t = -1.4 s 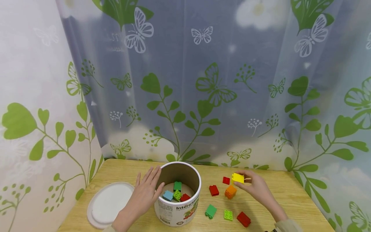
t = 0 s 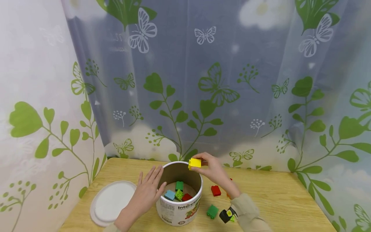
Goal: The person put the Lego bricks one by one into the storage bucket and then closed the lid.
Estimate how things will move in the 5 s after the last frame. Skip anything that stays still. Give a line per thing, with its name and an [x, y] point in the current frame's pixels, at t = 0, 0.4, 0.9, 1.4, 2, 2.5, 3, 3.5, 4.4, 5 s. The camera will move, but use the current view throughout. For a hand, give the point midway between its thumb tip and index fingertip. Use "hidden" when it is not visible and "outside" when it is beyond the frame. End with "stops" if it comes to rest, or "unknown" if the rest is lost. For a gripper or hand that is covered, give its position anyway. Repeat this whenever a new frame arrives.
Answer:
yellow Lego brick: [195, 164] [186, 171] [182, 179] [180, 187] hidden hidden hidden hidden hidden hidden
large red Lego brick: [245, 219] [245, 219] [245, 219] [245, 219] [245, 219] [245, 219] [245, 219] [245, 219] [246, 218] [246, 197]
right hand: [192, 162] [183, 169] [181, 177] [180, 181] [191, 167] [209, 167] [226, 177] [236, 194] [240, 212] [241, 193]

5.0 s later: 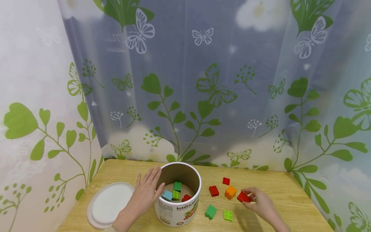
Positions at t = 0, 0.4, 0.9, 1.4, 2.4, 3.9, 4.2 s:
large red Lego brick: [243, 197] [243, 188] [238, 181] [223, 175] [188, 172] [191, 193] [191, 193]
right hand: [239, 193] [238, 184] [233, 178] [220, 172] [186, 169] [181, 172] [186, 167]

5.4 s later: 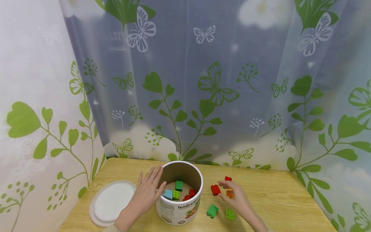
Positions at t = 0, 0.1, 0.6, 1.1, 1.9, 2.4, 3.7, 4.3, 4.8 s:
lime green Lego brick: [230, 214] [230, 214] [230, 214] [230, 214] [231, 192] [230, 183] [198, 167] [187, 175] [185, 180]
right hand: [216, 184] [218, 189] [224, 207] [225, 210] [227, 190] [226, 181] [196, 165] [186, 172] [185, 177]

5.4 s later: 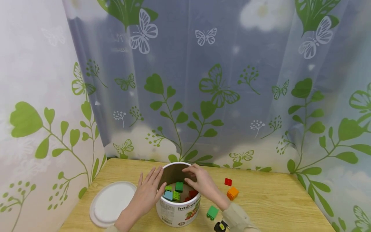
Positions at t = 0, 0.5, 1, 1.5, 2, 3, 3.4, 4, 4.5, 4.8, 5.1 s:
green Lego brick: [212, 212] [212, 212] [212, 212] [212, 212] [212, 211] [220, 194] [222, 185] [216, 176] [203, 170] [195, 169] [191, 171]
right hand: [184, 172] [192, 170] [207, 173] [209, 191] [209, 205] [216, 191] [218, 182] [213, 173] [200, 167] [193, 166] [189, 169]

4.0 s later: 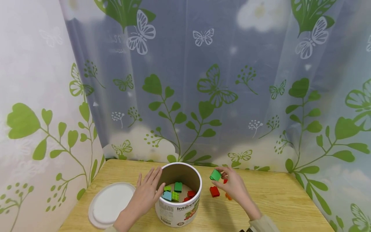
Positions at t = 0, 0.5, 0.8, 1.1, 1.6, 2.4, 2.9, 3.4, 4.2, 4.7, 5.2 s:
green Lego brick: [215, 175] [202, 170] [194, 169] [190, 172] [185, 177] [181, 196] stops
orange Lego brick: [228, 197] [228, 197] [228, 197] [228, 197] [228, 197] [228, 197] [228, 197] [228, 197] [228, 197] [231, 191] [232, 187]
right hand: [212, 172] [199, 167] [192, 167] [188, 169] [184, 174] [183, 172] [191, 168] [207, 168] [226, 179] [227, 186] [228, 184]

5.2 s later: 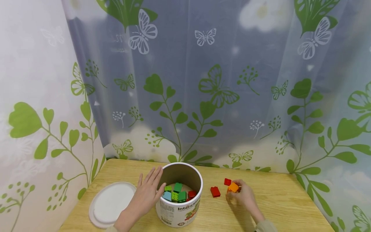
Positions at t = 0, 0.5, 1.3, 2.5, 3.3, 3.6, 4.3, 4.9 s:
orange Lego brick: [233, 188] [235, 179] [232, 172] [203, 164] [180, 174] [179, 175] [180, 186] [180, 186]
right hand: [229, 184] [230, 176] [228, 168] [200, 161] [178, 171] [177, 173] [178, 173] [188, 163]

